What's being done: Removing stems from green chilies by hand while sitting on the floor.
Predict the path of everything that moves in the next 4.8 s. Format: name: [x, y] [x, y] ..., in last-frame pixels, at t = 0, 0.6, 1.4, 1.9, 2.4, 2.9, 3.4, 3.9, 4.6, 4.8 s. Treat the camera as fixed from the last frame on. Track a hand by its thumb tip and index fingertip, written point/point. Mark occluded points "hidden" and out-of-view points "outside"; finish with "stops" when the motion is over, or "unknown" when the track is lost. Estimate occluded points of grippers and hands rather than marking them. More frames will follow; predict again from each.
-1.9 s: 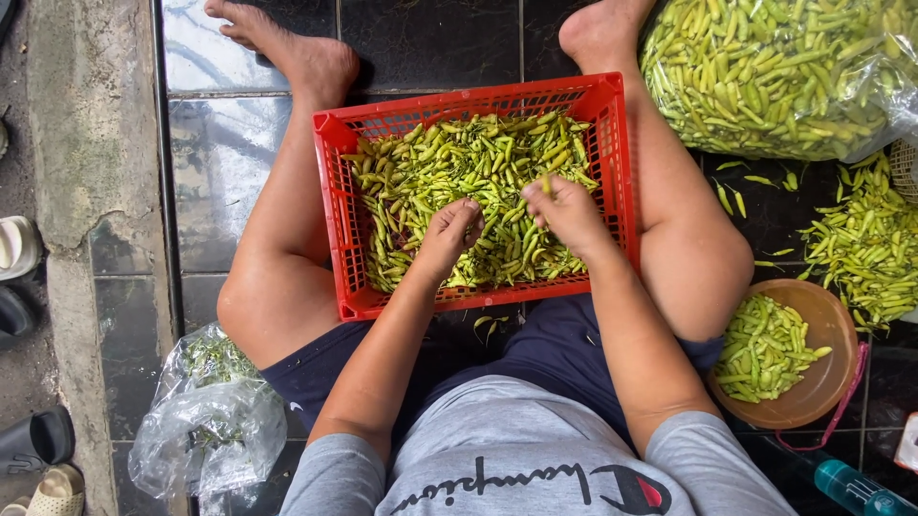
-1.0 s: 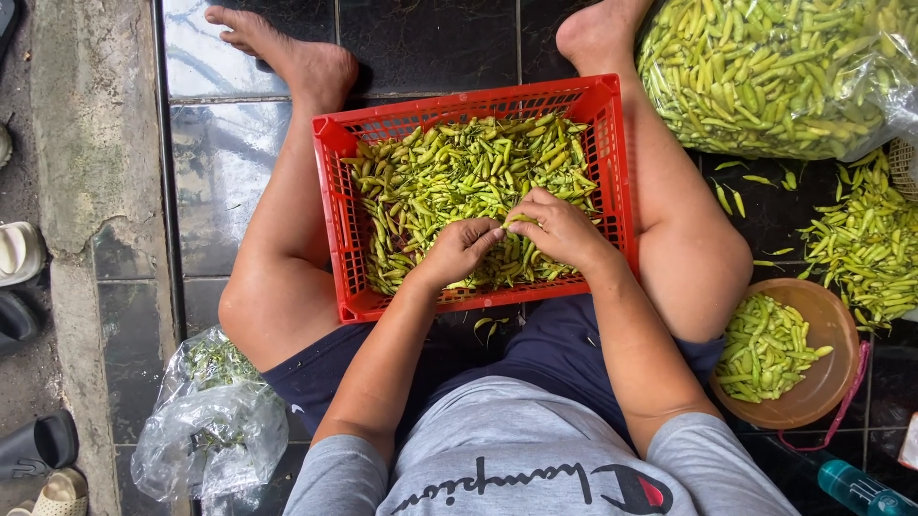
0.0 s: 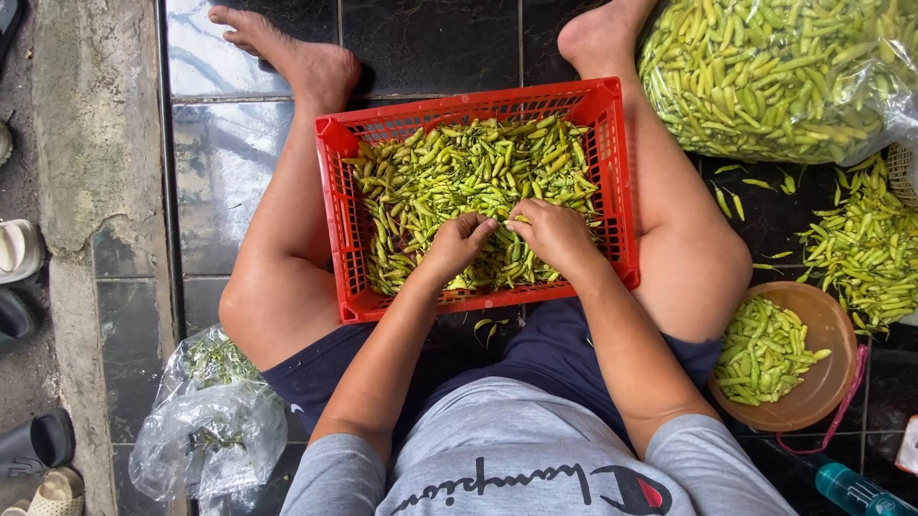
handful of green chilies: [519, 219] [519, 216] [510, 210] [512, 219] [543, 221] [513, 223] [507, 227] [515, 223] [538, 216] [523, 215]
left hand: [494, 227]/[494, 233] [496, 222]/[496, 223] [462, 188]/[460, 210] [487, 216]/[484, 221] [459, 199]/[462, 209] [459, 199]/[468, 206] [490, 223]/[488, 228] [480, 215]/[479, 221] [484, 241]/[477, 237] [483, 232]/[482, 232]
right hand: [513, 225]/[516, 217] [507, 220]/[510, 217] [506, 216]/[504, 204] [502, 224]/[502, 215] [528, 210]/[521, 205] [503, 228]/[505, 223] [504, 233]/[503, 221] [499, 230]/[496, 221] [520, 195]/[516, 191] [506, 221]/[507, 213]

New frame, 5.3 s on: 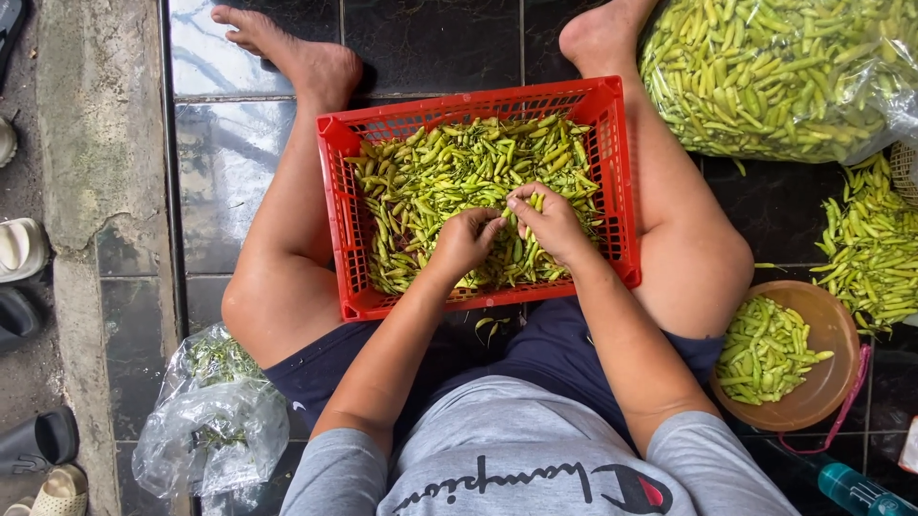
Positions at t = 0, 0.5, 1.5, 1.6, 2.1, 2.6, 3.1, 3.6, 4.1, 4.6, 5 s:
handful of green chilies: [528, 206] [538, 214] [521, 200] [521, 203] [524, 230] [543, 211] [528, 218] [515, 224] [524, 222] stops
left hand: [502, 225]/[502, 220] [487, 207]/[494, 214] [479, 204]/[491, 230] [489, 208]/[495, 237] [503, 231]/[502, 243] [468, 203]/[470, 220] [473, 212]/[475, 229] [495, 222]/[491, 231] [476, 208]/[481, 217] [470, 216]/[478, 218] [495, 218]/[485, 225]
right hand: [512, 201]/[510, 197] [532, 182]/[525, 187] [502, 206]/[504, 197] [501, 208]/[504, 196] [509, 207]/[507, 211] [524, 206]/[524, 206] [502, 237]/[506, 228] [505, 226]/[505, 218] [502, 229]/[503, 220] [515, 223]/[508, 210] [513, 225]/[509, 218]

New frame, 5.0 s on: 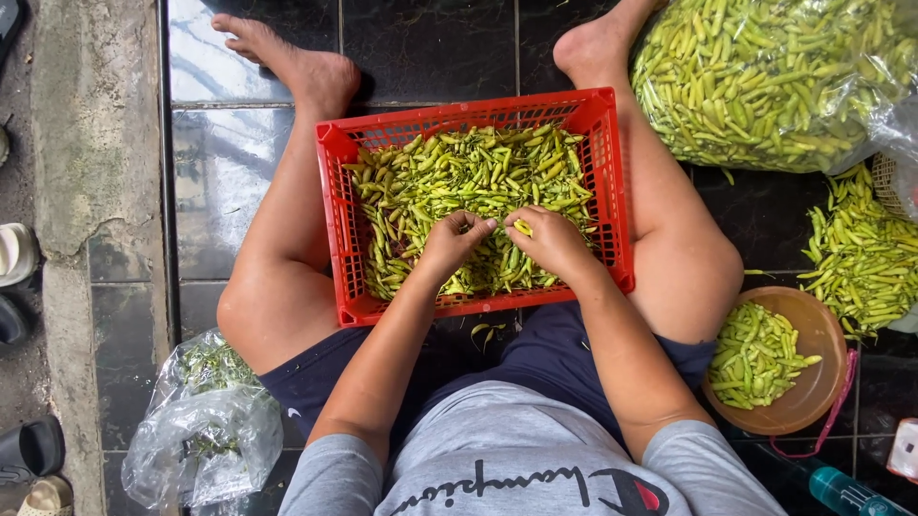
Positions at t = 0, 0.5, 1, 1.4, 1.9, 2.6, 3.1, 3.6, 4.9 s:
handful of green chilies: [522, 226] [521, 227] [524, 239] [773, 262] [767, 333] hidden hidden hidden hidden
left hand: [495, 225]/[484, 232] [488, 220]/[485, 229] [482, 234]/[477, 246] [465, 210]/[465, 223] [464, 212]/[467, 222] [461, 222]/[466, 215] [488, 229]/[496, 240] [503, 237]/[504, 248] [496, 230]/[501, 235]
right hand: [512, 232]/[508, 225] [505, 232]/[503, 225] [509, 251]/[502, 247] [742, 259]/[741, 248] [739, 341]/[768, 334] [549, 216]/[543, 207] [508, 214]/[508, 207] [510, 211]/[516, 220] [512, 218]/[514, 211]

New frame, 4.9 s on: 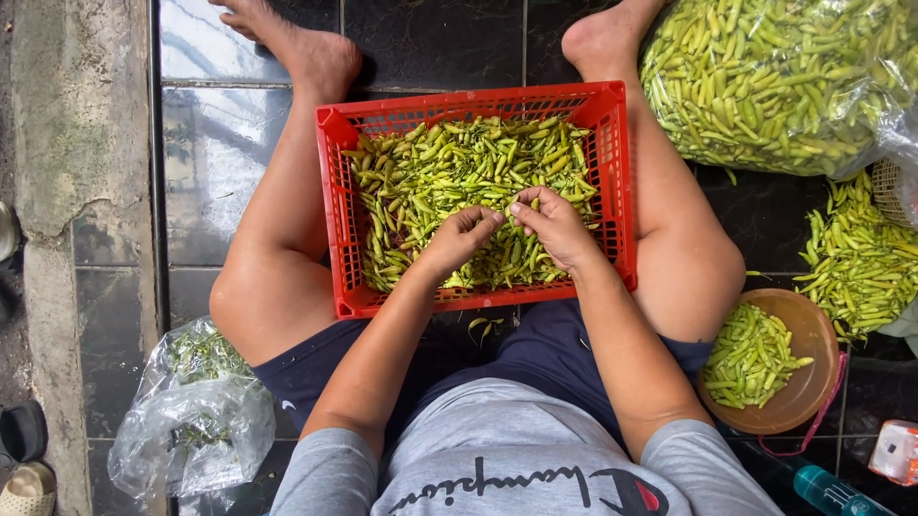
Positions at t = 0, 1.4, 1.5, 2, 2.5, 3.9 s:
handful of green chilies: [516, 212] [531, 225] [525, 218] [523, 231] [544, 207] [531, 215]
left hand: [496, 219]/[501, 224] [497, 222]/[500, 234] [511, 236]/[509, 244] [513, 247]/[516, 251] [486, 216]/[492, 222] [486, 223]/[492, 225]
right hand: [512, 207]/[515, 201] [521, 225]/[527, 226] [522, 217]/[528, 221] [519, 215]/[519, 221] [542, 197]/[540, 196] [528, 200]/[529, 208]

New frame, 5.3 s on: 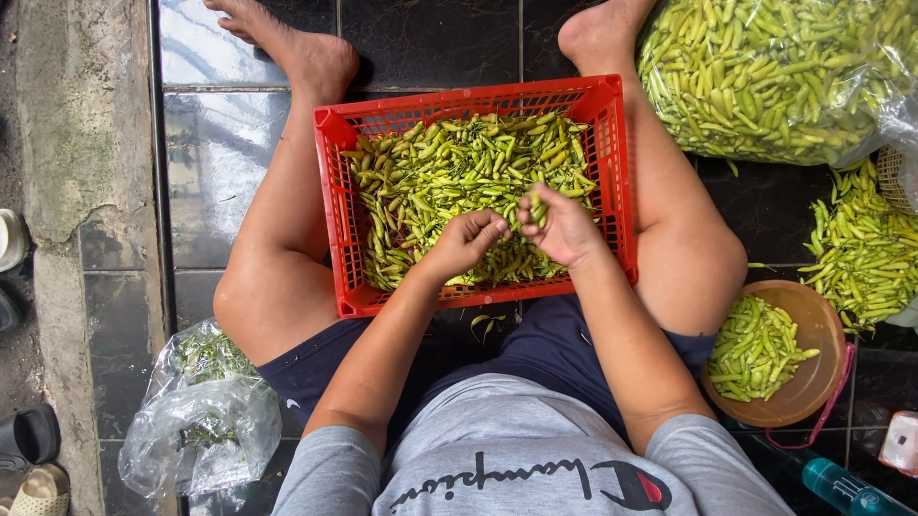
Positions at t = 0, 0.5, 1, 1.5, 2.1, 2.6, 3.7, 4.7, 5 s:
handful of green chilies: [535, 209] [522, 216] [530, 220] [525, 227] [526, 219] [521, 212] [808, 326] hidden hidden
left hand: [503, 224]/[508, 236] [473, 204]/[482, 213] [503, 212]/[490, 235] [484, 207]/[483, 218] [507, 231]/[505, 227] [501, 214]/[499, 209] [468, 193]/[471, 201] [462, 195]/[467, 201] [481, 203]/[484, 210]
right hand: [536, 182]/[533, 196] [513, 220]/[521, 210] [515, 227]/[518, 219] [513, 237]/[505, 231] [519, 219]/[512, 211] [503, 221]/[506, 215] [791, 321]/[790, 315] [551, 208]/[546, 197] [534, 209]/[531, 193]

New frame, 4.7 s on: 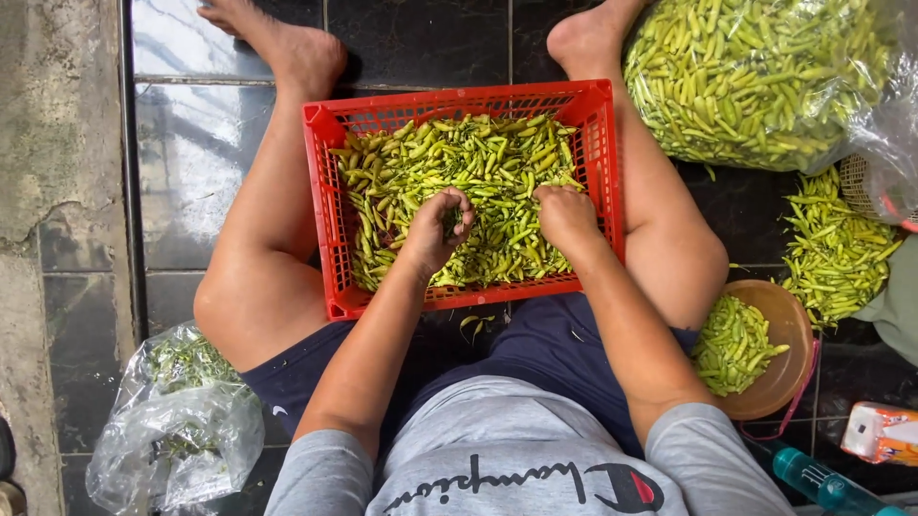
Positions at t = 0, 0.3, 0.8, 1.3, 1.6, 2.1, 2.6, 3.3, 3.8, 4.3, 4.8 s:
handful of green chilies: hidden [533, 201] [516, 218] [519, 212] [520, 212] [514, 211] [524, 222] [655, 219] [756, 323] hidden hidden
bunch of chili stems: [452, 219] [465, 222] [487, 233] [481, 228] [481, 224] [483, 230] hidden hidden hidden hidden hidden
left hand: [457, 198]/[462, 203] [476, 206]/[479, 213] [510, 236]/[504, 237] [503, 224]/[507, 230] [510, 228]/[504, 227] [516, 236]/[513, 233] [507, 231]/[505, 246] [464, 199]/[474, 208] [275, 183]/[296, 187] [301, 177]/[312, 181] [304, 170]/[315, 173]
right hand: [541, 210]/[536, 199] [528, 212]/[524, 195] [515, 204]/[518, 195] [528, 190]/[536, 189] [518, 198]/[525, 193] [536, 188]/[529, 202] [522, 201]/[518, 205] [673, 195]/[673, 207] [753, 314]/[766, 321] [630, 251]/[654, 233] [465, 256]/[487, 206]

